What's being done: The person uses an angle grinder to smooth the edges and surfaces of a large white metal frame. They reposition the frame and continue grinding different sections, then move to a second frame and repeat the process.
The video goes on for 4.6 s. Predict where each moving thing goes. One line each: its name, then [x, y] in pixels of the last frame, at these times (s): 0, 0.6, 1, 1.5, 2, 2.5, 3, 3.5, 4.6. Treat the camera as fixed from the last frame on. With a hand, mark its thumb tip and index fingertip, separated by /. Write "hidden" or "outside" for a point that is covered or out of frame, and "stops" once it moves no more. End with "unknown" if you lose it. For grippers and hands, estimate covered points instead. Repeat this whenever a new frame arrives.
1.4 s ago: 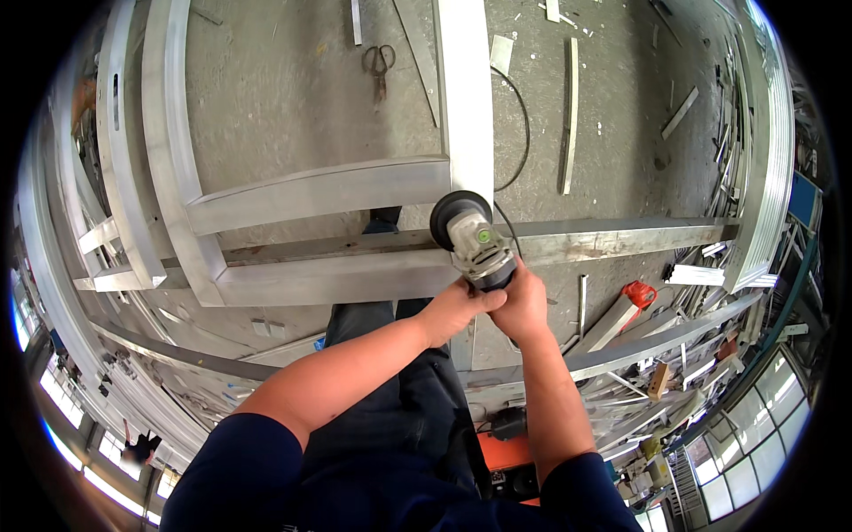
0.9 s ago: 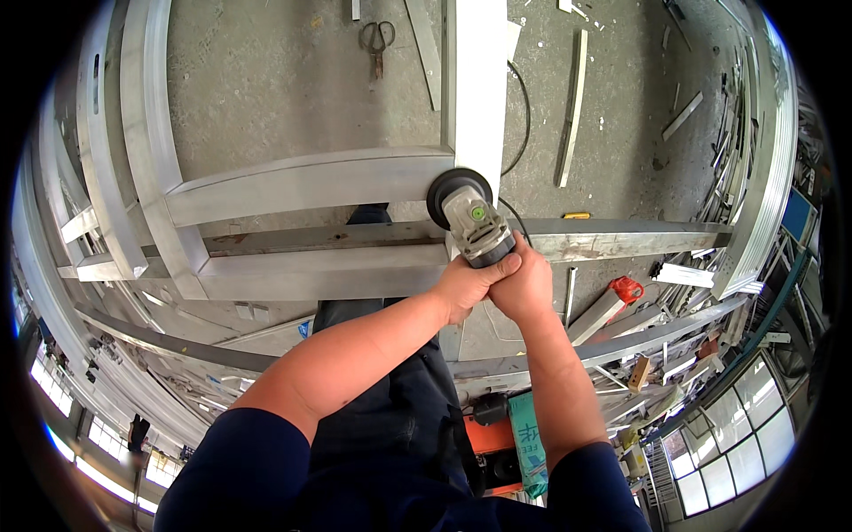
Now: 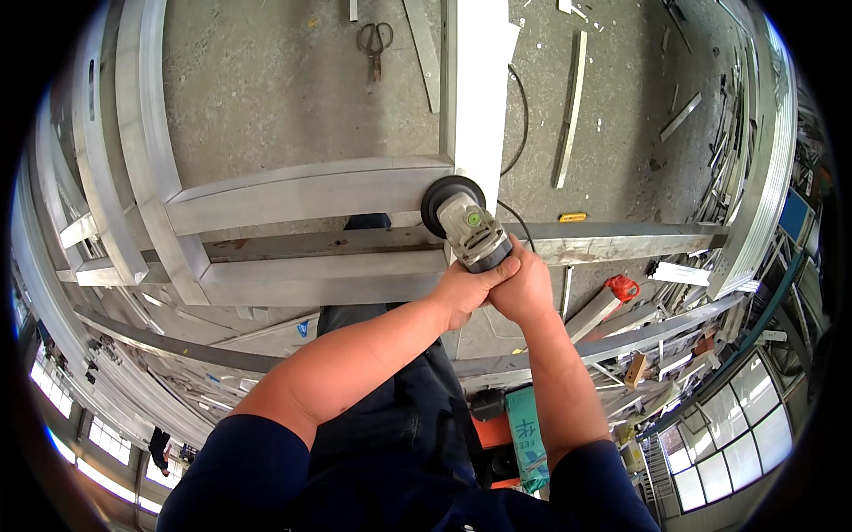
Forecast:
corded angle grinder with black disc: [467, 225] [469, 219] [467, 211] [459, 227] [460, 226] [459, 245] [463, 247] [463, 245] [470, 218]
left hand: [516, 259]/[509, 249] [520, 251]/[512, 246] [518, 247]/[510, 243] [510, 260]/[505, 254] [510, 261]/[503, 253] [508, 280]/[500, 269] [512, 282]/[507, 275] [511, 282]/[505, 274] [516, 259]/[508, 253]
right hand: [488, 272]/[500, 245] [489, 269]/[504, 239] [486, 270]/[503, 236] [482, 277]/[496, 247] [483, 272]/[495, 244] [479, 289]/[490, 267] [485, 298]/[500, 275] [484, 296]/[497, 266] [489, 269]/[501, 246]

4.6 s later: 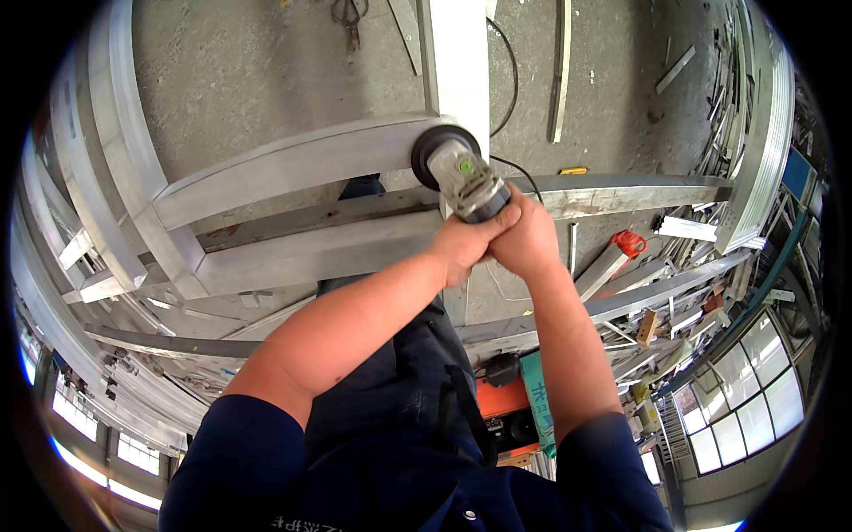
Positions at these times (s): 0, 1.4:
corded angle grinder with black disc: [462, 173] [485, 276]
left hand: [514, 211]/[506, 207] [510, 317]/[506, 306]
right hand: [488, 225]/[498, 200] [482, 317]/[499, 305]

